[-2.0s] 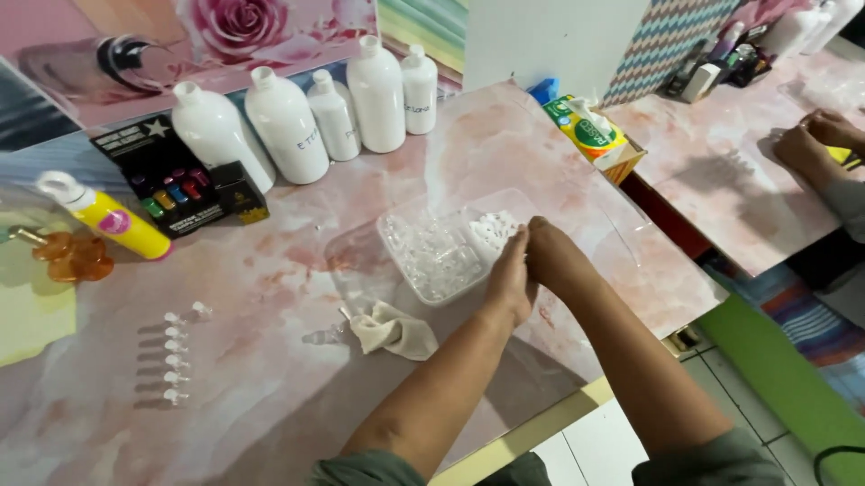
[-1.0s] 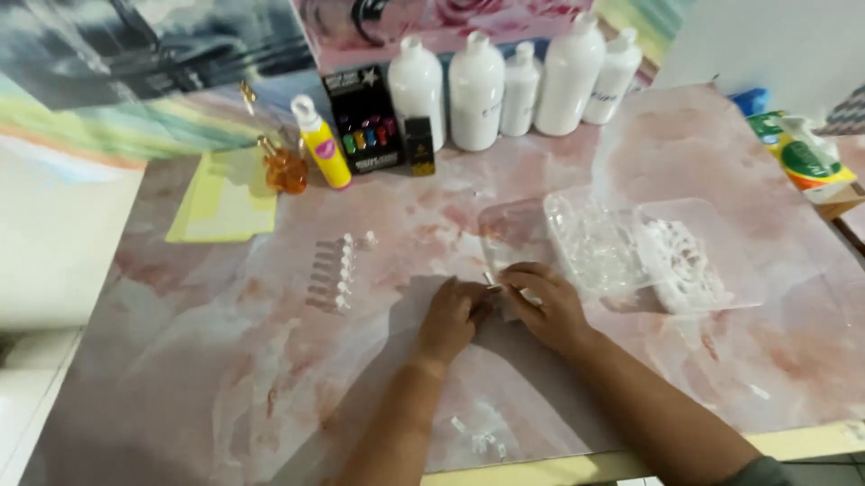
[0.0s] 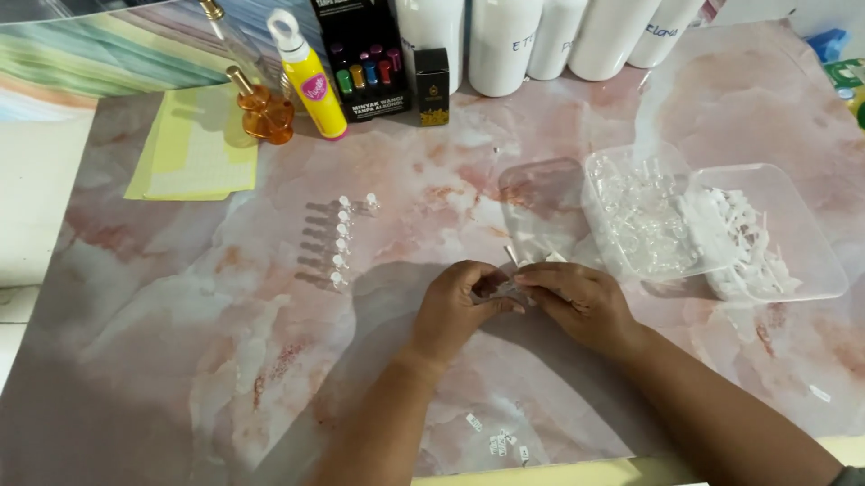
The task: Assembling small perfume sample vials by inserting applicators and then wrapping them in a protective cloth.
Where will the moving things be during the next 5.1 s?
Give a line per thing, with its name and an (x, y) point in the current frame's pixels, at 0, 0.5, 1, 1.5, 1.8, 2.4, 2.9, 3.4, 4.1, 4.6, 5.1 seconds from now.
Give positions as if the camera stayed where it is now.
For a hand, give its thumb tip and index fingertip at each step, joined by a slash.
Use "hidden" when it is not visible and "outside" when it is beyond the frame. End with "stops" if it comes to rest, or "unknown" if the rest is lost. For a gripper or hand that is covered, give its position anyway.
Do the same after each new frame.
small clear sample vial: (501, 289) (500, 295) (501, 293) (505, 295) (510, 286) hidden hidden (507, 250) (373, 225) (361, 222) (361, 222)
white applicator cap: (520, 281) hidden hidden hidden (510, 276) hidden hidden (504, 246) (369, 219) (359, 217) (359, 217)
left hand: (523, 305)/(504, 280) (526, 309)/(506, 286) (524, 306)/(504, 284) (523, 303)/(516, 277) (519, 287)/(495, 266) (519, 283)/(479, 257) (518, 285)/(498, 260) (489, 271)/(455, 241) (401, 233)/(368, 235) stops
right hand: (529, 287)/(520, 274) (526, 288)/(526, 275) (524, 293)/(523, 282) (526, 293)/(531, 278) (517, 301)/(515, 267) (521, 294)/(513, 273) (518, 294)/(511, 270) (500, 260)/(497, 231) (371, 230)/(373, 193) (396, 230)/(398, 175) (381, 219)/(381, 176)

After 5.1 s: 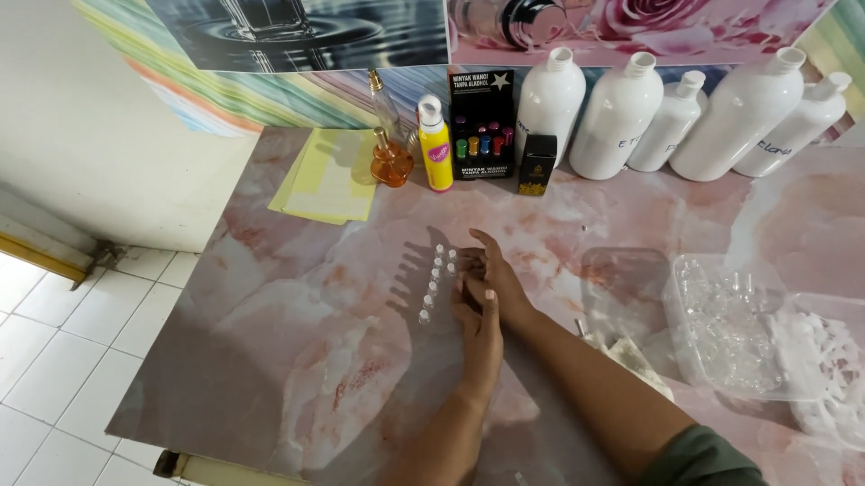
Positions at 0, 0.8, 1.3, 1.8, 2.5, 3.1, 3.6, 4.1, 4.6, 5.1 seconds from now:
small clear sample vial: hidden hidden hidden hidden hidden hidden (705, 312) (561, 322) (558, 332) (561, 323)
left hand: (493, 290)/(455, 285) (496, 294)/(459, 286) (632, 410)/(606, 352) (619, 411)/(616, 375) outside/(665, 432) (813, 312)/(756, 286) (734, 341)/(711, 278) (564, 333)/(567, 313) (573, 341)/(560, 320) (575, 336)/(559, 317)
right hand: (469, 271)/(476, 232) (496, 248)/(479, 233) (571, 360)/(570, 323) (601, 376)/(589, 354) outside/(721, 383) (723, 344)/(719, 321) (709, 334)/(718, 306) (587, 354)/(588, 323) (585, 350)/(599, 328) (587, 357)/(596, 358)

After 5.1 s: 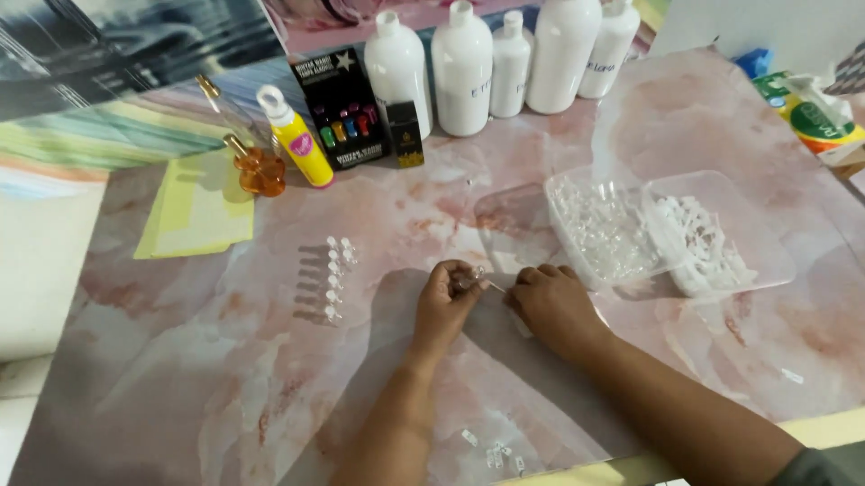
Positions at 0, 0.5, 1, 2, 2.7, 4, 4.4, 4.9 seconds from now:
small clear sample vial: (470, 275) (476, 286) (482, 291) (490, 288) (468, 281) (495, 299) (491, 293) (498, 289)
thin white swab stick: (497, 288) (502, 282) (527, 280) (501, 272) (493, 254) (499, 279) stops
left hand: (486, 283)/(468, 270) (495, 295)/(479, 278) (496, 295)/(482, 279) (496, 300)/(491, 277) (481, 291)/(473, 265) (501, 309)/(498, 281) stops
right hand: (505, 299)/(515, 298) (526, 292)/(521, 281) (548, 283)/(555, 286) (526, 283)/(516, 269) (532, 279)/(524, 261) (525, 297)/(522, 285) (528, 280)/(528, 294) (528, 288)/(526, 276)

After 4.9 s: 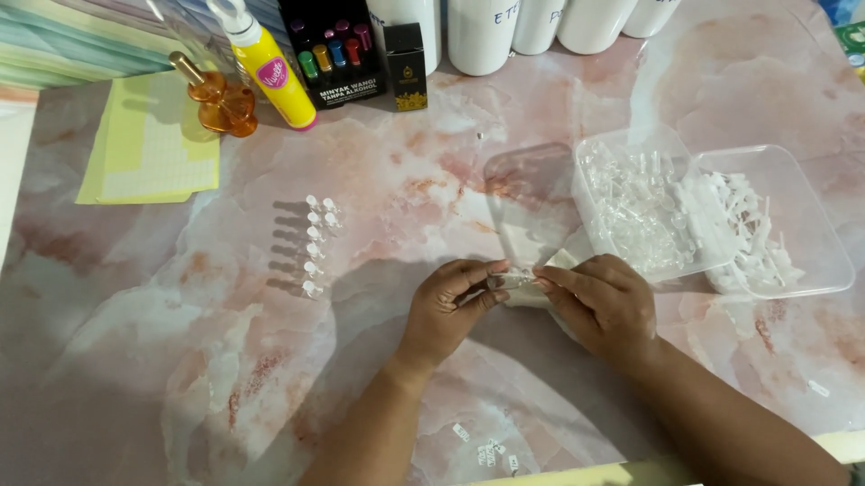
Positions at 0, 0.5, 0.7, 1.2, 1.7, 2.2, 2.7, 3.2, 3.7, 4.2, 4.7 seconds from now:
thin white swab stick: (523, 275) (527, 282) (525, 285) (519, 276) (524, 287) (514, 279) (525, 293) (528, 277) (525, 277) (539, 275) (531, 285)
right hand: (544, 278)/(543, 265) (546, 278)/(540, 268) (550, 285)/(543, 274) (539, 280)/(531, 274) (551, 284)/(545, 273) (537, 283)/(531, 272) (549, 282)/(549, 278) (547, 263)/(539, 261) (553, 257)/(540, 267) (564, 262)/(553, 264) (548, 297)/(544, 288)

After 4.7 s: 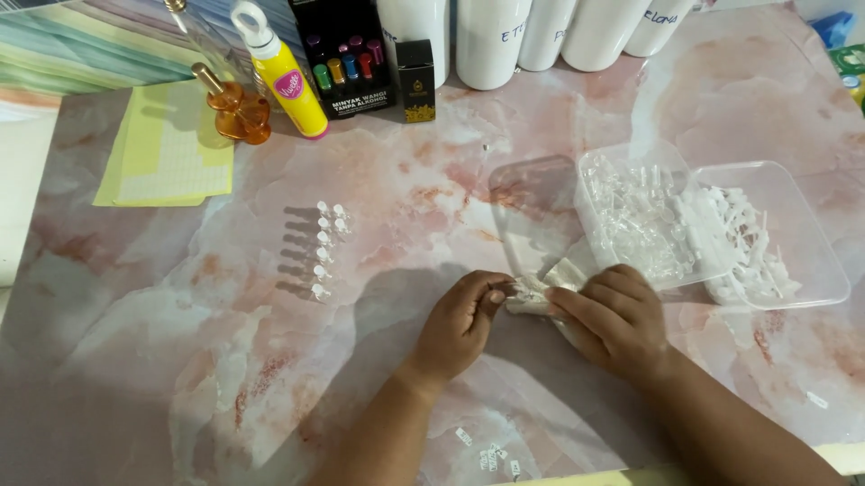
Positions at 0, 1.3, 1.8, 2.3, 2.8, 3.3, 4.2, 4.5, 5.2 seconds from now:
thin white swab stick: (537, 292) (538, 289) (541, 290) (538, 292) (537, 284) (537, 290) (532, 296) (534, 295) (517, 287)
left hand: (497, 291)/(509, 281) (514, 299)/(512, 277) (511, 300)/(515, 288) (516, 305)/(512, 288) (516, 303)/(507, 285) (517, 310)/(494, 269) (521, 307)/(515, 282) (514, 306)/(515, 283) (509, 305)/(505, 275)
right hand: (552, 304)/(549, 294) (557, 286)/(554, 278) (565, 279)/(559, 276) (566, 269)/(547, 282) (570, 264)/(557, 272) (556, 291)/(551, 281) (549, 279)/(543, 279) (558, 296)/(549, 289) (546, 291)/(542, 280)

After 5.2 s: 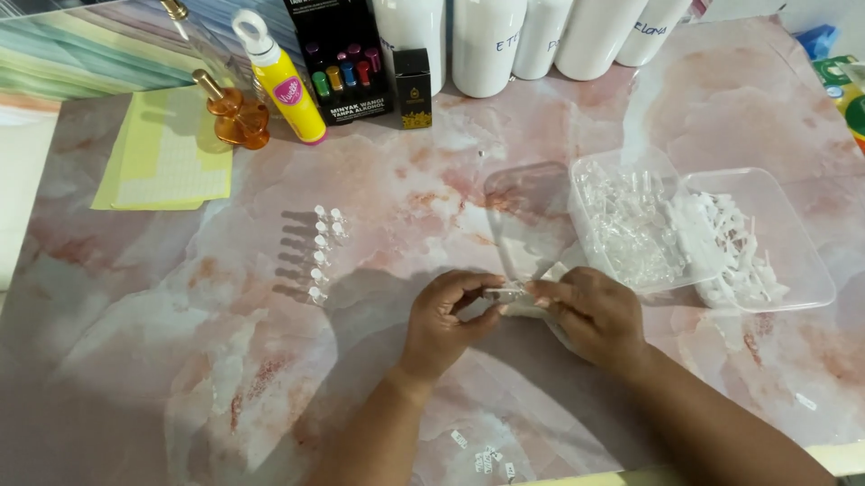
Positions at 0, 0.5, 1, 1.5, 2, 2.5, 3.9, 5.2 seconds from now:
thin white swab stick: (512, 290) (536, 289) (529, 293) (517, 287) (517, 285) hidden (517, 294) (522, 284)
right hand: (541, 295)/(537, 283) (568, 275)/(558, 274) (554, 290)/(546, 283) (545, 295)/(539, 280) (541, 287)/(536, 276) (525, 297)/(522, 282) (525, 296)/(522, 290) (544, 279)/(541, 271)

